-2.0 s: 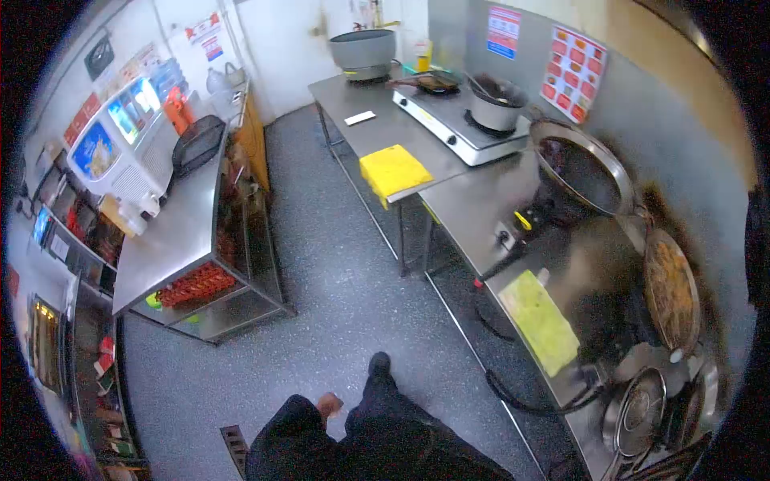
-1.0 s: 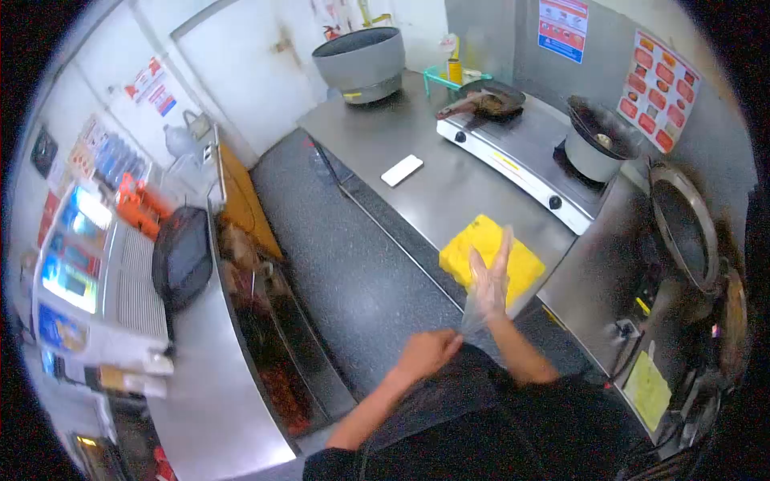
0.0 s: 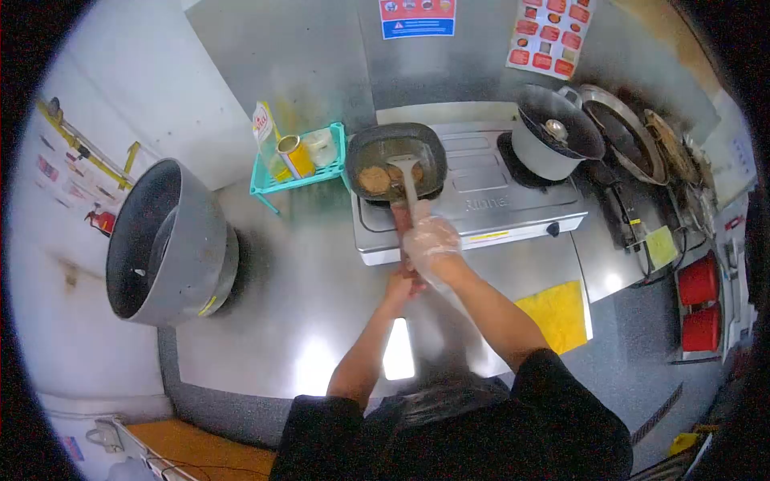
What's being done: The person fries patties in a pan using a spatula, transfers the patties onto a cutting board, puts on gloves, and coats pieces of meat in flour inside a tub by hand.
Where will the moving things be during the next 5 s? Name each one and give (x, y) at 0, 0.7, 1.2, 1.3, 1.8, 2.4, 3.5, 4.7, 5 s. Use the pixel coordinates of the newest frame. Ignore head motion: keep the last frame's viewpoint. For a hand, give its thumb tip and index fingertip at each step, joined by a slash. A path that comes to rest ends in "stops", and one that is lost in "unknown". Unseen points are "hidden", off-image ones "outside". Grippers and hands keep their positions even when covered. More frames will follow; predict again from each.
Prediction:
square grill pan with brown handle: (396, 166) (395, 165) (400, 163) (406, 162) (411, 162) (454, 202) (682, 263) (678, 160) (660, 144)
grey slotted spatula: (409, 186) (455, 151) (453, 155) (457, 158) (482, 180) (519, 216) (710, 281) (688, 165) (676, 129)
browned round patty: (374, 179) (372, 178) (377, 178) (384, 178) (387, 172) (421, 206) (685, 259) (683, 160) (664, 143)
browned round patty: (404, 174) (405, 178) (404, 182) (409, 182) (410, 180) (449, 220) (683, 276) (684, 173) (667, 155)
left hand: (412, 263)/(418, 268) (415, 255)/(419, 257) (406, 255)/(411, 254) (396, 238)/(415, 243) (412, 237)/(411, 246) (446, 309)/(433, 313) (667, 338)/(662, 336) (697, 218)/(694, 217) (683, 201)/(679, 200)
right hand: (416, 234)/(423, 217) (484, 130)/(489, 130) (474, 126)/(473, 119) (481, 127)/(479, 119) (478, 141)/(483, 134) (576, 214)/(579, 215) (726, 316)/(723, 316) (713, 177)/(710, 174) (704, 147)/(701, 140)

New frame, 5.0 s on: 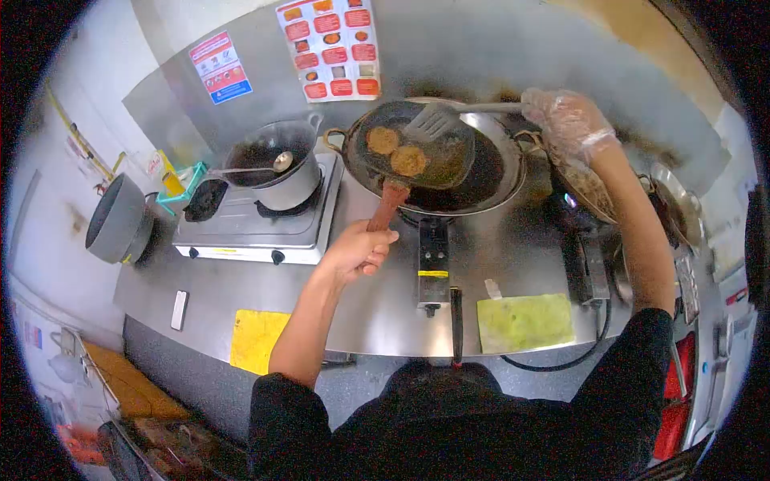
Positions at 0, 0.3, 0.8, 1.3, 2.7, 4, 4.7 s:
square grill pan with brown handle: (413, 147) (402, 141) (411, 138) (410, 129) (413, 128) (413, 126) (419, 130)
grey slotted spatula: (463, 111) (440, 123) (457, 137) (459, 132) (462, 130) (460, 126) (484, 127)
browned round patty: (383, 141) (372, 134) (382, 129) (382, 114) (392, 107) (451, 137) (449, 138)
browned round patty: (409, 160) (397, 153) (404, 149) (402, 140) (404, 138) (409, 139) (440, 161)
left hand: (397, 237)/(383, 235) (390, 227)/(380, 226) (397, 225)/(385, 226) (398, 223)/(390, 222) (392, 217)/(382, 219) stops
right hand: (534, 119)/(534, 109) (523, 128)/(511, 110) (519, 161)/(518, 152) (516, 160)/(510, 145) (514, 158)/(510, 144) (522, 147)/(518, 136) (540, 141)/(535, 129)

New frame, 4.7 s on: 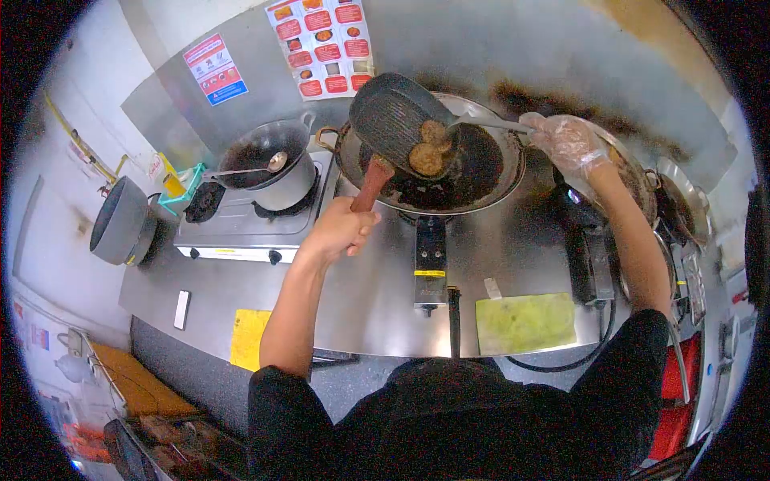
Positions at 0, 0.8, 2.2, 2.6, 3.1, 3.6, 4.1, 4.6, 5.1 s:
square grill pan with brown handle: (403, 127) (422, 114) (475, 172) (477, 381) outside hidden hidden hidden hidden
grey slotted spatula: (475, 121) (478, 120) (526, 86) (549, 236) hidden hidden hidden hidden hidden
browned round patty: (436, 135) hidden (503, 157) (508, 334) outside hidden hidden hidden hidden
browned round patty: (426, 159) (430, 156) (495, 185) (501, 371) outside hidden hidden hidden hidden
left hand: (380, 218)/(370, 217) (365, 210)/(356, 207) (492, 252)/(489, 267) (509, 446)/(502, 448) outside unknown
right hand: (536, 135)/(531, 122) (539, 116)/(531, 108) (596, 93)/(592, 93) (619, 197)/(610, 180) unknown

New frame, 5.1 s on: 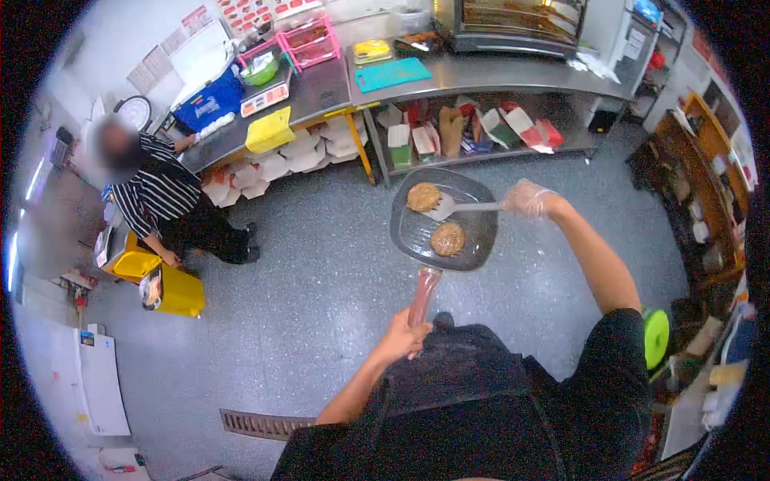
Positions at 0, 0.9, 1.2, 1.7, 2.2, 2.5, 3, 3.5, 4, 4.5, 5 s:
square grill pan with brown handle: (443, 220) (403, 67) (407, 50) (394, 43) (388, 39) (385, 42) stops
grey slotted spatula: (463, 207) (439, 51) (438, 39) (420, 52) (419, 48) (412, 42) (414, 34) (409, 41) (390, 36) (404, 34) (393, 41)
browned round patty: (423, 197) (400, 93) (402, 75) (382, 65) (383, 59) (385, 57) (386, 56) (385, 63) (385, 65) (386, 67) (377, 61)
browned round patty: (448, 238) (426, 94) (424, 78) (392, 75) (399, 65) (400, 50) (398, 44) (390, 50) (381, 55) (386, 65) (376, 61)
left hand: (430, 326)/(423, 322) (402, 111)/(398, 113) (409, 84)/(405, 86) (411, 68)/(406, 71) (402, 63)/(398, 66) (402, 66)/(398, 69) (405, 68)/(400, 71) (404, 72)/(400, 74) (402, 71)/(398, 74) (397, 73)/(393, 75) (391, 67)/(386, 69)
right hand: (507, 209)/(512, 207) (464, 38)/(471, 39) (455, 20)/(459, 19) (441, 33)/(442, 37) (436, 28)/(439, 32) (430, 27)/(436, 29) (427, 24)/(435, 25) (428, 35)/(432, 39) (421, 32)/(419, 31) (424, 25)/(428, 27) (414, 29)/(416, 31)

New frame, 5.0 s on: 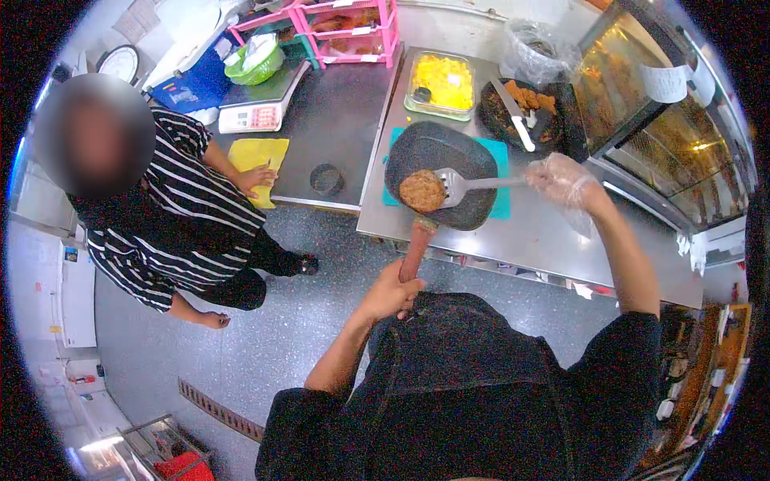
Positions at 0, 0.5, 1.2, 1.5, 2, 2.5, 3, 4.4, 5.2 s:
square grill pan with brown handle: (440, 177) (422, 162) (340, 163) (335, 205) (357, 386) outside outside hidden hidden
grey slotted spatula: (473, 184) (459, 195) (481, 177) (497, 152) (406, 364) outside outside hidden hidden
browned round patty: (421, 194) (415, 188) (442, 171) (442, 178) (442, 178) (442, 178) hidden hidden hidden
browned round patty: (421, 189) (415, 184) (443, 167) (440, 175) (440, 175) (440, 175) hidden hidden hidden
left hand: (424, 284)/(416, 277) (414, 269)/(406, 265) (349, 272)/(341, 272) (369, 317)/(362, 321) (442, 436)/(432, 435) outside outside unknown
right hand: (533, 186)/(536, 185) (512, 199)/(516, 208) (530, 179)/(529, 175) (533, 154)/(537, 157) (496, 336)/(489, 320) outside outside outside outside

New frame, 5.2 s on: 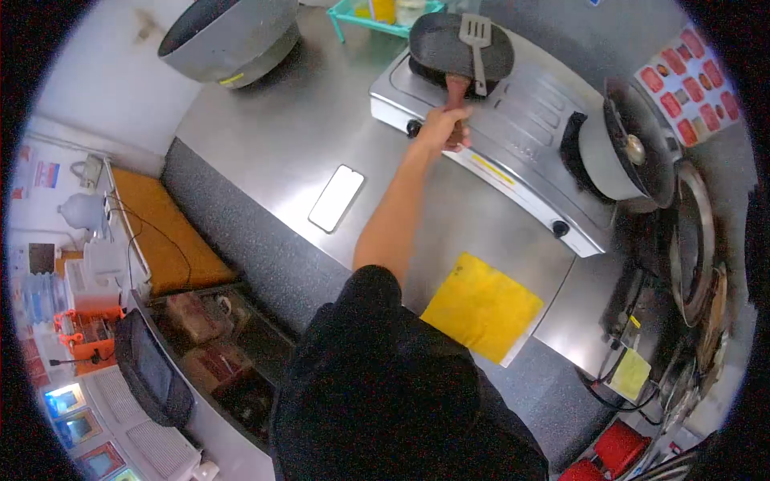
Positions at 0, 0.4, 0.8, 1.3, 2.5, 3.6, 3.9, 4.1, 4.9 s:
square grill pan with brown handle: (461, 52) (479, 68) hidden hidden hidden hidden hidden hidden hidden
left hand: (468, 114)/(463, 122) (453, 234)/(454, 228) (525, 445)/(536, 440) outside (574, 472)/(572, 470) outside outside outside outside
right hand: (515, 402)/(522, 402) (499, 427)/(509, 433) outside outside outside outside outside outside outside

